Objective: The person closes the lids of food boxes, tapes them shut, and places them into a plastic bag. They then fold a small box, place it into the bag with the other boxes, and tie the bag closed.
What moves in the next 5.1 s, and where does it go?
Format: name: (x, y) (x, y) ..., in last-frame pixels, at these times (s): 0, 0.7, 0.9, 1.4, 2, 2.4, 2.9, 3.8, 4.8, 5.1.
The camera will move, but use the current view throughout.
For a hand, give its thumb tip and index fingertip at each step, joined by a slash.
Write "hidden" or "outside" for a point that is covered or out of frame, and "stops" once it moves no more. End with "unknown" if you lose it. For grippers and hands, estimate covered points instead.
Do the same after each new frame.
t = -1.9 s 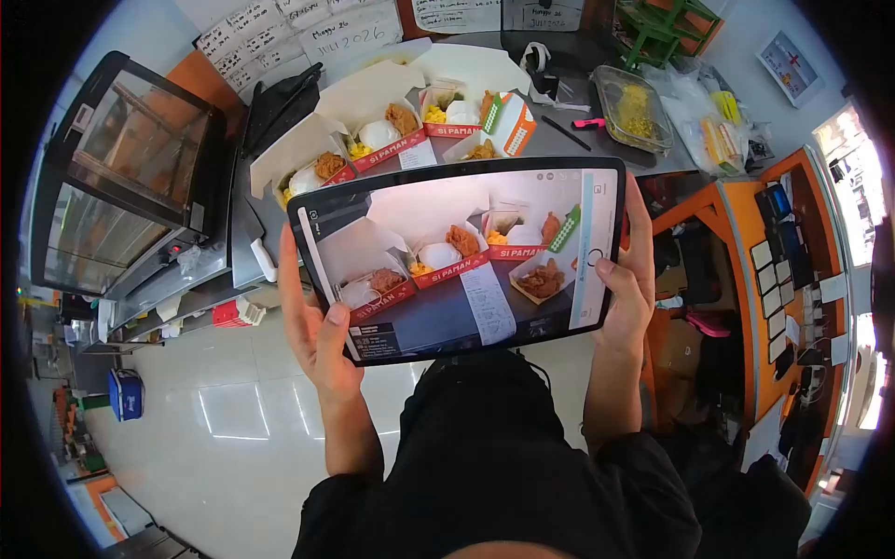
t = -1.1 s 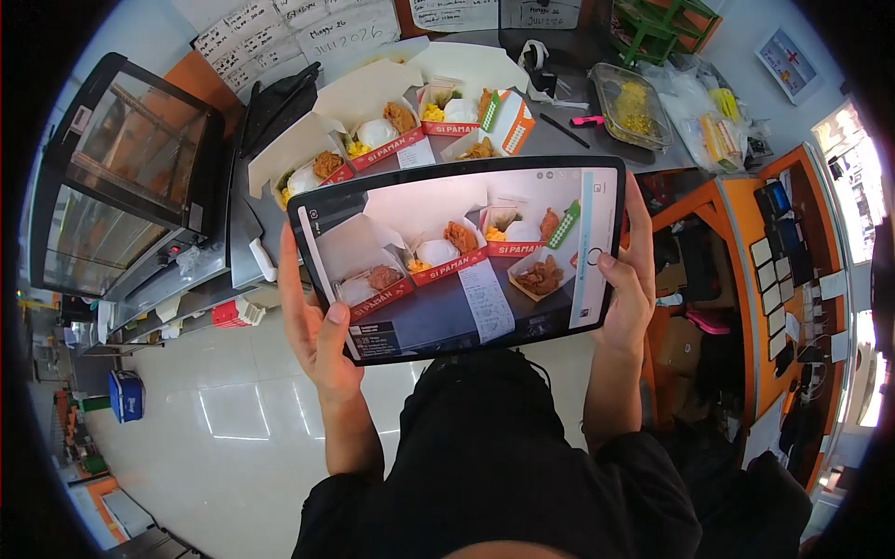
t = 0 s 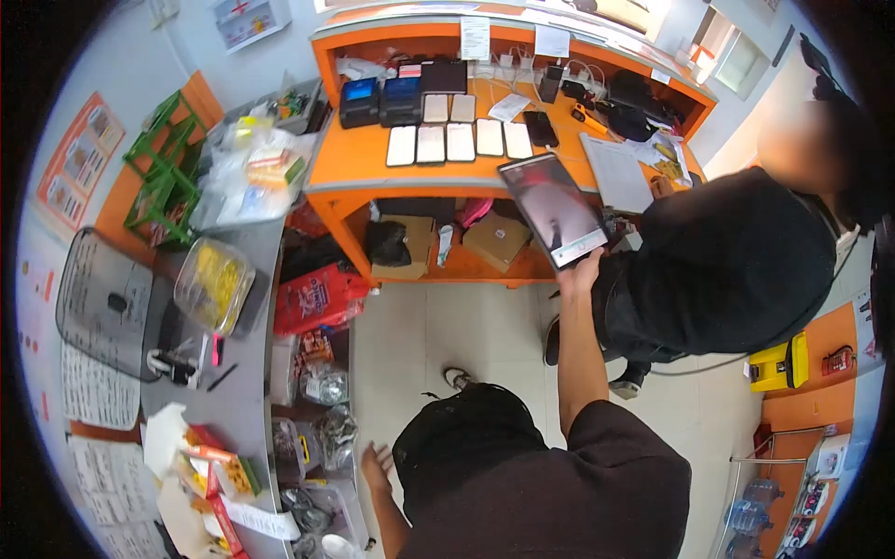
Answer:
black tablet: (554, 210) (605, 170) (594, 178) hidden hidden hidden hidden hidden hidden hidden
red and white chicken meal box: (203, 545) (203, 545) (203, 545) (203, 545) (203, 545) (203, 545) outside outside outside outside
small green, orange and white snack box: (228, 468) (228, 468) (228, 468) (228, 468) (228, 389) (202, 396) stops
left hand: (367, 446)/(372, 440) (415, 462)/(426, 463) (405, 467)/(418, 470) (259, 532)/(249, 530) (253, 514)/(238, 513) outside outside outside outside outside
right hand: (602, 246)/(586, 228) (592, 156)/(589, 157) (467, 242)/(463, 240) (249, 481)/(249, 461) (232, 386)/(230, 377) (212, 514)/(201, 506) outside outside outside outside

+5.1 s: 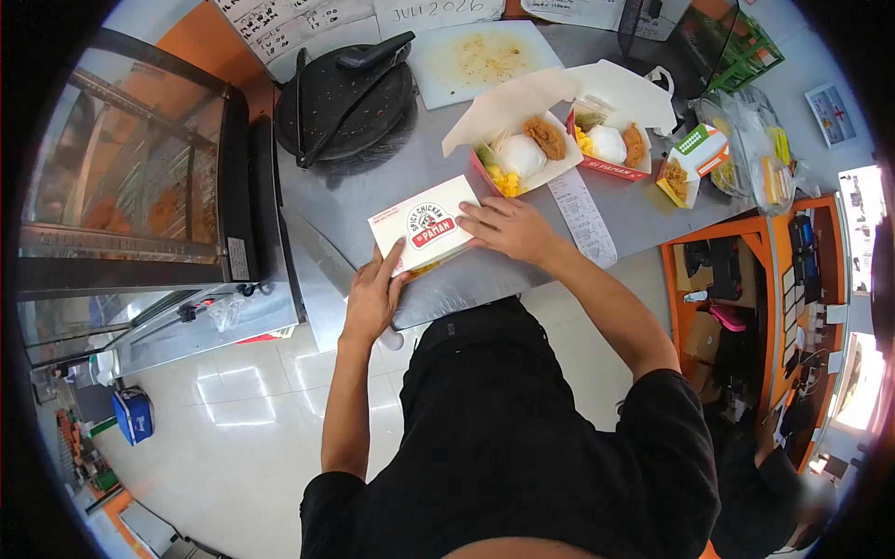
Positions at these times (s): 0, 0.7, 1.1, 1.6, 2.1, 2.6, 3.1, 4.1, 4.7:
left hand: (407, 276)/(395, 237) (409, 286)/(404, 249) (416, 273)/(396, 242) (406, 281)/(398, 255) (431, 262)/(433, 245) (436, 254)/(441, 243) (444, 245)/(442, 233) stops
right hand: (475, 244)/(462, 221) (480, 247)/(467, 218) (481, 243)/(477, 210) (487, 240)/(478, 213) (487, 238)/(476, 213) (631, 177)/(635, 156) (673, 105)/(669, 107) (682, 130)/(686, 130) (699, 90)/(700, 87)

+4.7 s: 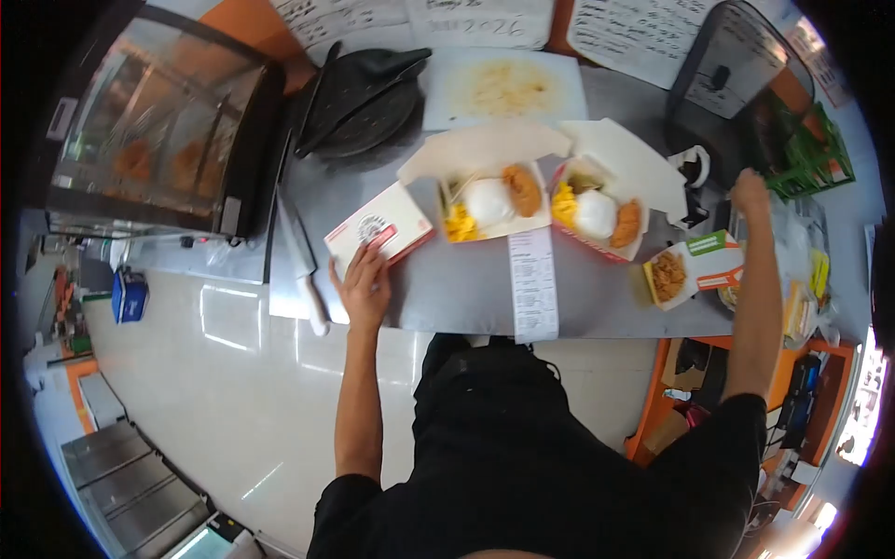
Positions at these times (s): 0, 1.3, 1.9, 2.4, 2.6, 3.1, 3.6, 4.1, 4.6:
red and white chicken meal box: (378, 232) (393, 229) (376, 221) (337, 199) stops
red and white chicken meal box: (491, 197) (491, 197) (491, 197) (489, 199) (474, 209) (421, 257) (424, 266) stops
left hand: (381, 265)/(380, 259) (381, 267)/(379, 249) (374, 250)/(366, 242) (454, 221)/(440, 202) (423, 232)/(420, 215) (339, 239)/(319, 214) (371, 267)/(364, 264) (376, 273)/(370, 243) (395, 294)/(377, 247)
right hand: (735, 183)/(739, 181) (393, 261)/(410, 255) (419, 267)/(430, 268) (505, 277)/(530, 252) (507, 278)/(531, 254) (503, 251)/(530, 218) (476, 276)/(481, 265) (475, 284)/(480, 259) (445, 311)/(468, 259)

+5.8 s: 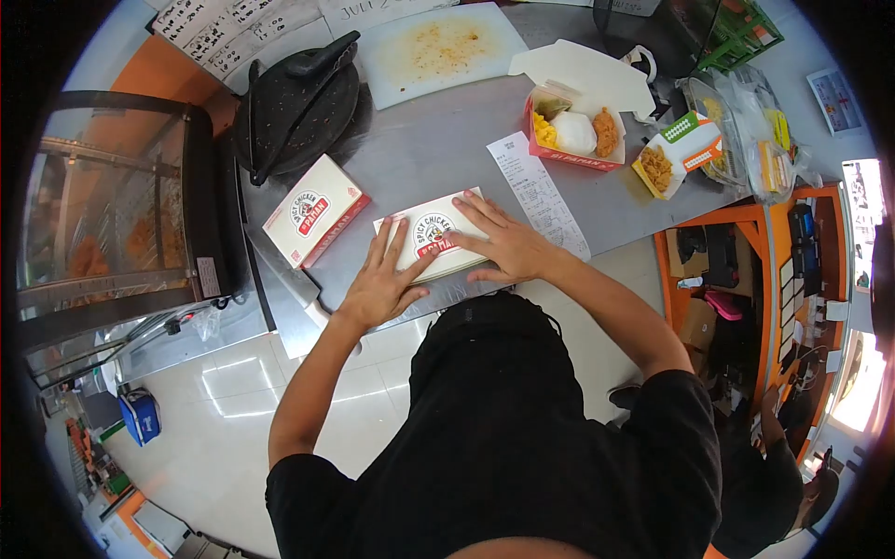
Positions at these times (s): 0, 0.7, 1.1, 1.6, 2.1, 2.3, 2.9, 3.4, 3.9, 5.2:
red and white chicken meal box: (434, 236) (446, 224) (462, 223) (438, 222) (444, 224) (442, 225) (440, 223) (441, 222) (440, 223) (399, 223)
left hand: (423, 285)/(438, 252) (441, 266)/(452, 243) (463, 269)/(472, 237) (440, 263)/(446, 237) (444, 265)/(453, 242) (443, 264)/(450, 243) (441, 264)/(453, 242) (446, 265)/(449, 236) (445, 265)/(454, 239) (500, 189)/(489, 170)
right hand: (472, 265)/(448, 229) (663, 94)/(670, 91) (647, 78)/(645, 77) (656, 91)/(656, 91) (650, 91)/(644, 94) (641, 99)/(638, 100) (653, 103)/(656, 106) (485, 245)/(496, 209) (456, 253)/(479, 247) (658, 123)/(673, 110)

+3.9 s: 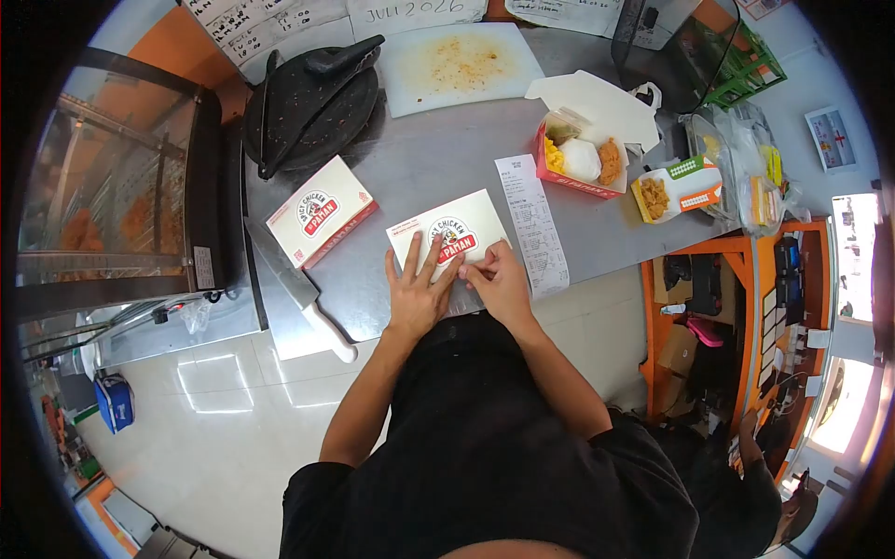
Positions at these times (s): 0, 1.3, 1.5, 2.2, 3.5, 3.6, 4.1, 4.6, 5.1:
red and white chicken meal box: (447, 236) (415, 227) stops
left hand: (449, 278)/(462, 253) (512, 208)/(504, 189) (546, 142)/(534, 125) (553, 127)/(542, 129) (563, 153)/(562, 119) (553, 151)/(559, 114) (581, 161)/(552, 129) (579, 172)/(568, 129) (574, 182)/(577, 138)
right hand: (463, 266)/(485, 262) (662, 157)/(677, 146) (649, 143)/(655, 134) (635, 167)/(639, 164) (616, 184)/(627, 159) (616, 187)/(625, 161) (625, 182)/(627, 156) (617, 185)/(622, 158) (604, 193)/(603, 151)

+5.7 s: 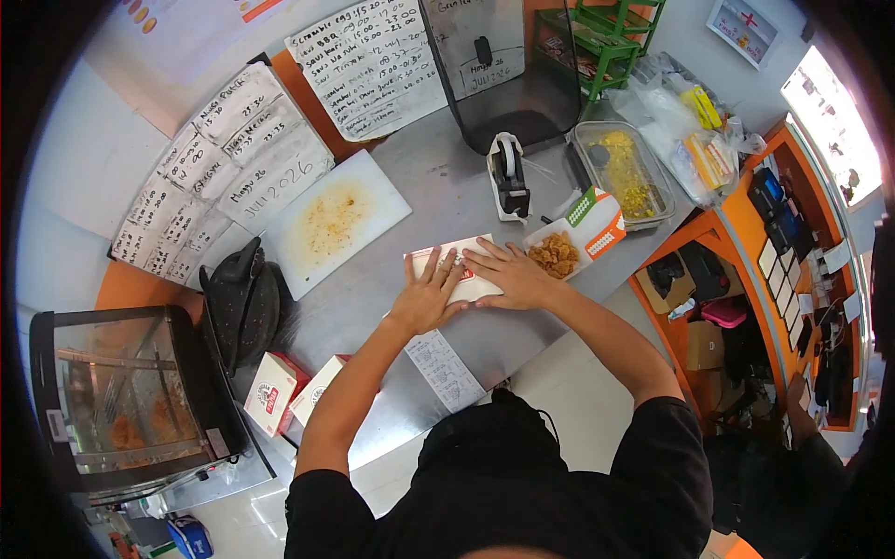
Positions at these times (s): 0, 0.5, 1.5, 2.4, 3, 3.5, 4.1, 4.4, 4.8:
left hand: (464, 304)/(460, 264) (459, 302)/(459, 267) (461, 300)/(469, 269) (437, 309)/(445, 284) (440, 307)/(452, 286) (441, 307)/(452, 287) (449, 306)/(448, 286) (449, 306)/(450, 286) (449, 304)/(446, 279)
right hand: (481, 305)/(467, 262) (478, 302)/(466, 264) (489, 286)/(506, 270) (496, 293)/(481, 271) (513, 210)/(519, 199) (519, 181)/(517, 187) (519, 215)/(521, 210) (471, 303)/(469, 293) (462, 304)/(476, 270)

